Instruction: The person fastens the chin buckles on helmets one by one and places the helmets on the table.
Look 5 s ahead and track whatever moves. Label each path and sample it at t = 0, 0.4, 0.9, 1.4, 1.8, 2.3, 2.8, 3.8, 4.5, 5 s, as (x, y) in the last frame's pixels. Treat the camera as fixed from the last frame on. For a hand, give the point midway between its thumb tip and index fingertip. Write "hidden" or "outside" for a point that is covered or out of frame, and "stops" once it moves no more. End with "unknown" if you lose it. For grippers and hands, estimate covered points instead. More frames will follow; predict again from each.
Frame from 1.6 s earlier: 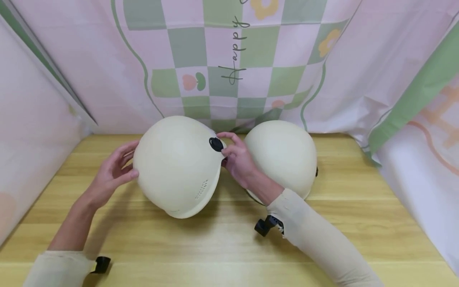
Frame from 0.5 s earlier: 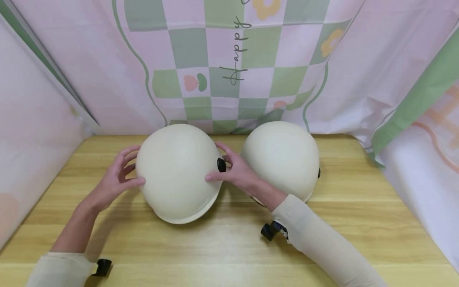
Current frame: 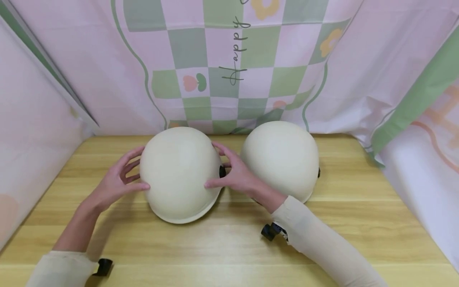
left hand: (157, 166) (160, 162) (161, 160) (160, 157) (178, 149) (223, 150) (254, 155) (264, 156) (264, 152) (264, 139)
right hand: (218, 161) (218, 161) (217, 160) (218, 160) (229, 156) (265, 148) (304, 147) (320, 155) (322, 153) (327, 151)

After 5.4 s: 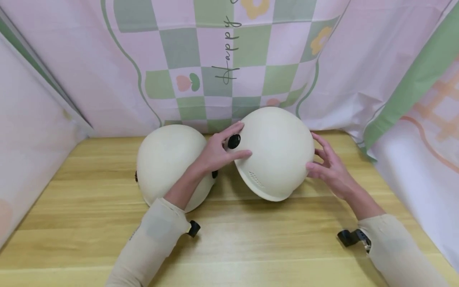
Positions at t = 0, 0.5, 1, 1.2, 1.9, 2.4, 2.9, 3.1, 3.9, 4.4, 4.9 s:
cream helmet with chin strap: (274, 153) (277, 153) (279, 151) (280, 150) (285, 150) (288, 150) (284, 148) (285, 147) (284, 149) (283, 155) (280, 156)
left hand: (256, 137) (259, 137) (258, 134) (258, 130) (266, 123) (278, 120) (268, 118) (261, 119) (250, 132) (255, 141) (253, 138)
right hand: (319, 148) (318, 146) (312, 143) (315, 140) (319, 141) (307, 131) (316, 131) (323, 131) (332, 141) (326, 153) (324, 150)

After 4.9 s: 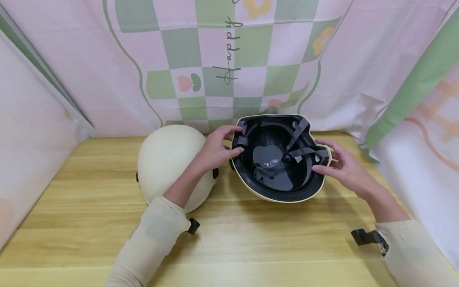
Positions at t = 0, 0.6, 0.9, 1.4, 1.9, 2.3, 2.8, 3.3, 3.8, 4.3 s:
left hand: (252, 139) (254, 138) (256, 142) (259, 143) (256, 140) (255, 138) (259, 137) (260, 145) (261, 138) (262, 142)
right hand: (324, 153) (309, 144) (287, 156) (276, 160) (274, 166) (276, 164) (282, 157) (279, 157) (280, 150) (284, 146)

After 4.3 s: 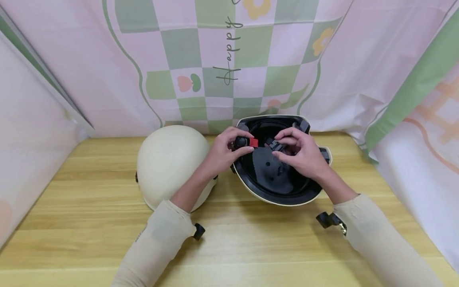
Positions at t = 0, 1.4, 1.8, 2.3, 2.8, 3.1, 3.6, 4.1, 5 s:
left hand: (262, 143) (266, 145) (265, 146) (266, 148) (266, 149) (267, 149) (267, 151) (268, 151) (262, 150)

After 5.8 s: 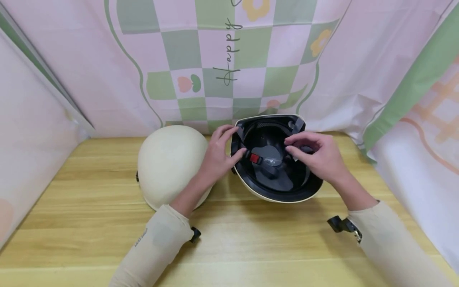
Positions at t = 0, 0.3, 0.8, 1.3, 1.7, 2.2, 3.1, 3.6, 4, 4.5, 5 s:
cream helmet with chin strap: (277, 158) (277, 159) (277, 159) (279, 161) (281, 162) (286, 164) (296, 161) (293, 159) (291, 157) (288, 156) (287, 154)
left hand: (251, 138) (248, 139) (247, 136) (248, 136) (251, 138) (251, 148) (261, 160) (259, 161) (259, 164) (258, 165) (280, 136)
right hand: (296, 145) (322, 133) (327, 139) (332, 142) (331, 144) (334, 146) (340, 132) (333, 126) (330, 131) (321, 127) (320, 128)

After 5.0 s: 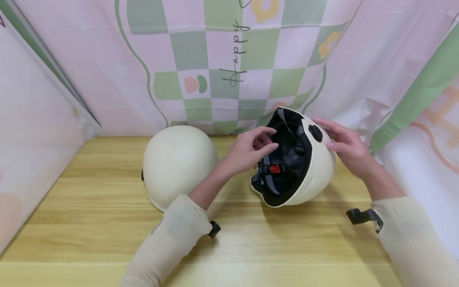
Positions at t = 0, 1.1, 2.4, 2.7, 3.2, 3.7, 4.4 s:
cream helmet with chin strap: (293, 158) (289, 158) (303, 159) (300, 160) (297, 161) (293, 163) (290, 164)
left hand: (287, 139) (316, 127) (279, 124) (272, 126) (267, 130) (266, 133) (274, 143)
right hand: (327, 132) (326, 136) (345, 141) (344, 146) (342, 151) (341, 157) (337, 161)

